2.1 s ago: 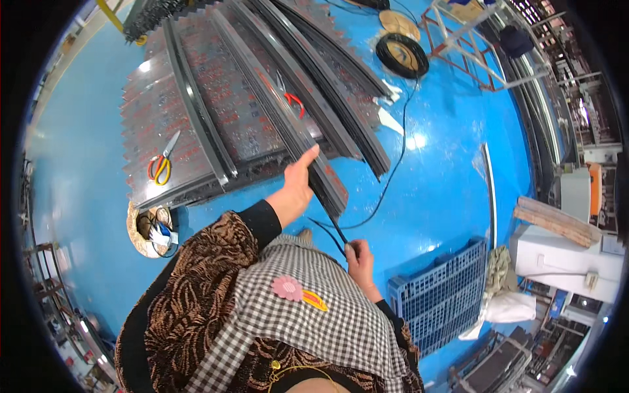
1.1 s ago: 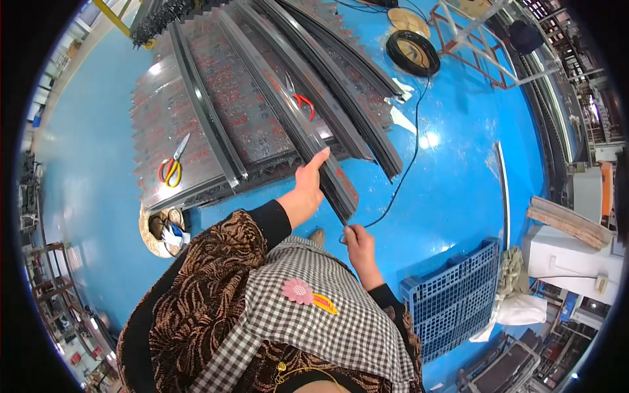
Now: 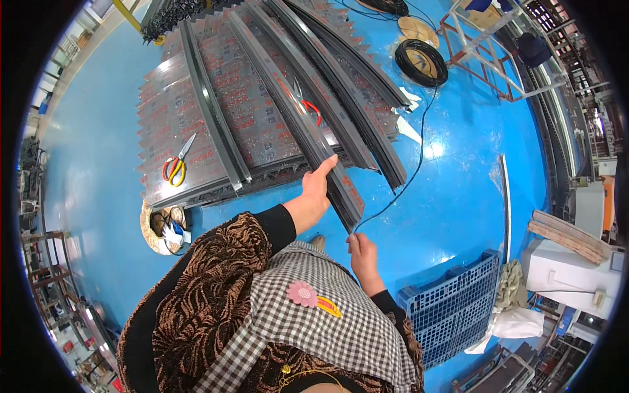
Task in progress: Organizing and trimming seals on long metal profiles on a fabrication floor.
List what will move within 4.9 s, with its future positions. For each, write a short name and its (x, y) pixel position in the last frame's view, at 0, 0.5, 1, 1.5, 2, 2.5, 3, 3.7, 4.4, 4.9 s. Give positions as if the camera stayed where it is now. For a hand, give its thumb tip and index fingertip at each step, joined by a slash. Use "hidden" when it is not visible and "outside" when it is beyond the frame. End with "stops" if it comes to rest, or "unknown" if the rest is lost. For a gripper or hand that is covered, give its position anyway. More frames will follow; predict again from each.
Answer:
long dark grey metal profile: (295, 116) (295, 121) (297, 121) (295, 118) (295, 120) (303, 133) (306, 131) (306, 126) (302, 125) (299, 125)
black rubber seal strip: (398, 195) (386, 202) (380, 204) (378, 195) (376, 204) (370, 204) (383, 209) (416, 255) (406, 255) (404, 233)
right hand: (351, 239)/(349, 241) (353, 253)/(352, 253) (352, 254)/(351, 255) (350, 246)/(347, 247) (356, 257)/(352, 260) (355, 251)/(350, 252) (352, 244)/(348, 246) (379, 315)/(383, 313) (366, 248)/(361, 241) (354, 248)/(351, 248)

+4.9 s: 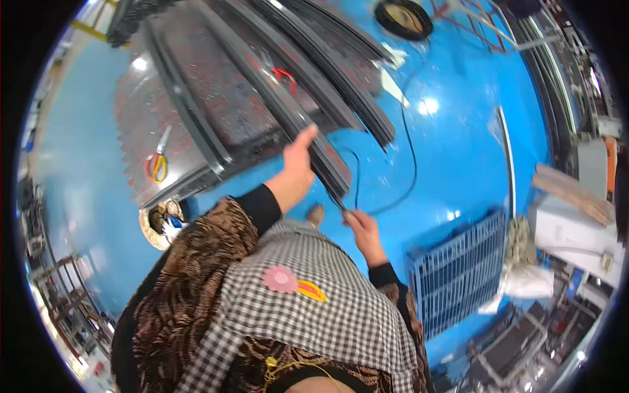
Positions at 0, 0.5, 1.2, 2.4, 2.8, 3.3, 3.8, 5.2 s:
long dark grey metal profile: (273, 94) (270, 82) (272, 81) (266, 79) (264, 78) (267, 78) (272, 77) (258, 100)
black rubber seal strip: (401, 198) (404, 197) (403, 198) (400, 185) (399, 183) (399, 184) (389, 181) (312, 172)
left hand: (313, 128)/(316, 137) (323, 135)/(317, 145) (316, 132)/(312, 141) (319, 135)/(316, 146) (318, 134)/(315, 143) (320, 135)/(314, 146) (328, 131)/(316, 143) (278, 168)/(285, 168)
right hand: (349, 218)/(346, 218) (359, 222)/(353, 223) (355, 227)/(352, 227) (352, 215)/(348, 216) (353, 220)/(350, 219) (349, 214)/(346, 213) (347, 206)/(344, 210) (287, 93)/(285, 77)

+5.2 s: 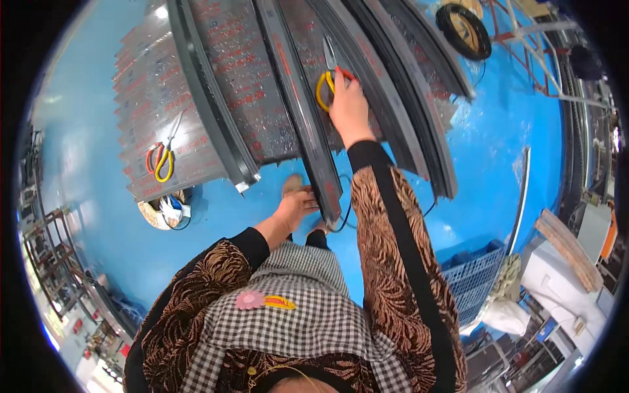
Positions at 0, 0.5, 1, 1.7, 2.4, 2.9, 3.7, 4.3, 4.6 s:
long dark grey metal profile: (298, 98) (281, 56) stops
black rubber seal strip: (349, 201) (376, 233) (367, 232) (367, 232) (379, 244) (465, 302) (448, 337) (453, 329) (436, 315)
scissors with red and yellow handles: (332, 79) (384, 249) (308, 264) (304, 252) (319, 276) (426, 319) (469, 316) (483, 310) (463, 260)
left hand: (310, 189)/(316, 188) (342, 244)/(341, 243) (316, 223)/(324, 220) (313, 222)/(326, 228) (343, 234)/(350, 237) (409, 293)/(422, 293) (457, 317)/(467, 306) (437, 309)/(441, 302) (410, 293)/(415, 288)
right hand: (338, 98)/(339, 76) (360, 253)/(374, 234) (290, 270)/(299, 256) (289, 254)/(300, 243) (303, 279)/(313, 270) (399, 299)/(427, 287) (449, 310)/(467, 295) (479, 299)/(488, 292) (452, 259)/(456, 251)

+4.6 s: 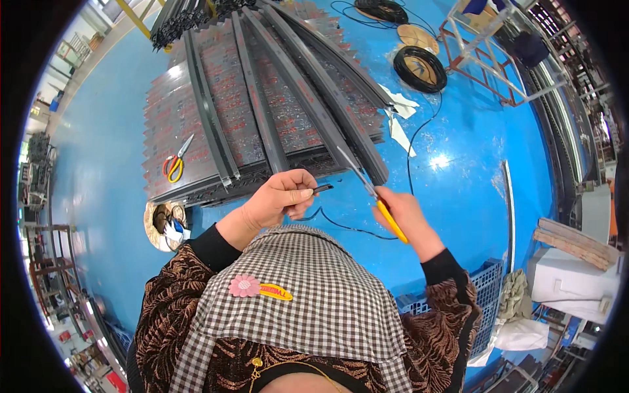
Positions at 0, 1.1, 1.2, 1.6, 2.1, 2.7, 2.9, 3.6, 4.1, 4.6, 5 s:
long dark grey metal profile: (206, 110) (206, 110) (208, 110) (216, 104) (219, 116) (202, 126) (202, 126) (228, 138) (232, 155) stops
black rubber seal strip: (346, 228) (305, 175) (310, 176) (306, 175) (308, 189) (316, 218) (347, 224) (351, 240) (316, 173) (318, 179) (318, 179)
scissors with red and yellow handles: (377, 198) (301, 120) stops
left hand: (309, 195)/(313, 192) (221, 124)/(210, 125) (217, 133)/(208, 136) (228, 133)/(231, 132) (237, 148)/(230, 156) (265, 218)/(271, 207) (257, 205)/(259, 195) (247, 179)/(241, 182) stops
right hand: (377, 210)/(375, 197) (302, 194)/(300, 195) (308, 197)/(305, 197) (306, 192)/(299, 194) (285, 207)/(282, 199) (284, 235)/(279, 225) (312, 249)/(310, 243) (300, 250)/(301, 247) (273, 240)/(270, 239) stops

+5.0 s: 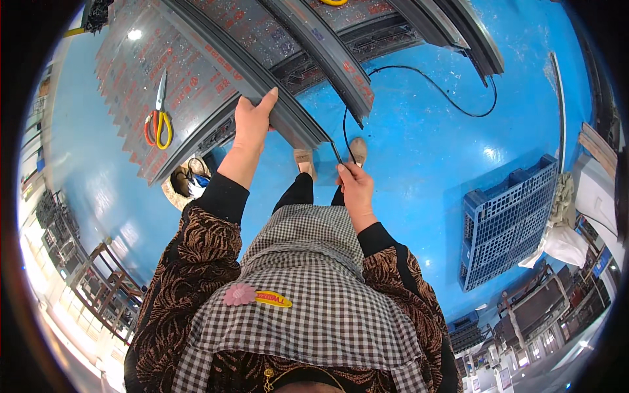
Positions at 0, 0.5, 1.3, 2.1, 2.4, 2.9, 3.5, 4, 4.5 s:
long dark grey metal profile: (246, 69) (246, 70) (250, 72) (250, 74) (250, 75) (250, 71) (213, 40) (197, 45) (216, 67)
left hand: (274, 92)/(268, 99) (274, 93)/(267, 99) (274, 93)/(267, 99) (274, 92)/(268, 97) (274, 93)/(267, 98) (273, 95)/(267, 99) (283, 99)/(275, 99) (289, 131)/(278, 128) (286, 135)/(276, 132)

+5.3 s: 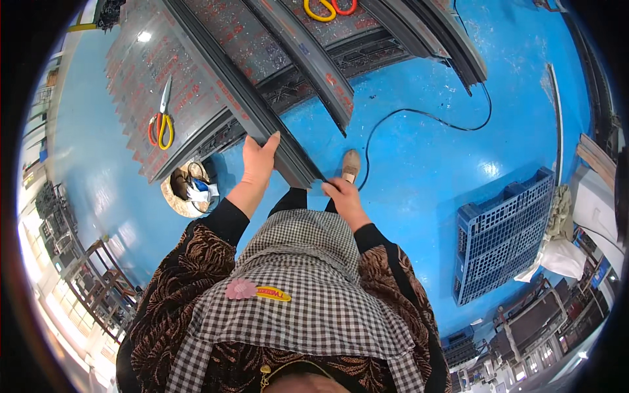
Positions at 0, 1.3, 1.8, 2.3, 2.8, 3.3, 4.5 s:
long dark grey metal profile: (241, 92) (237, 99) (239, 100) (240, 100) (233, 97) (223, 71) (218, 69)
black rubber seal strip: (398, 111) (391, 149) (395, 143) (391, 149) (383, 132) (381, 123) (368, 129)

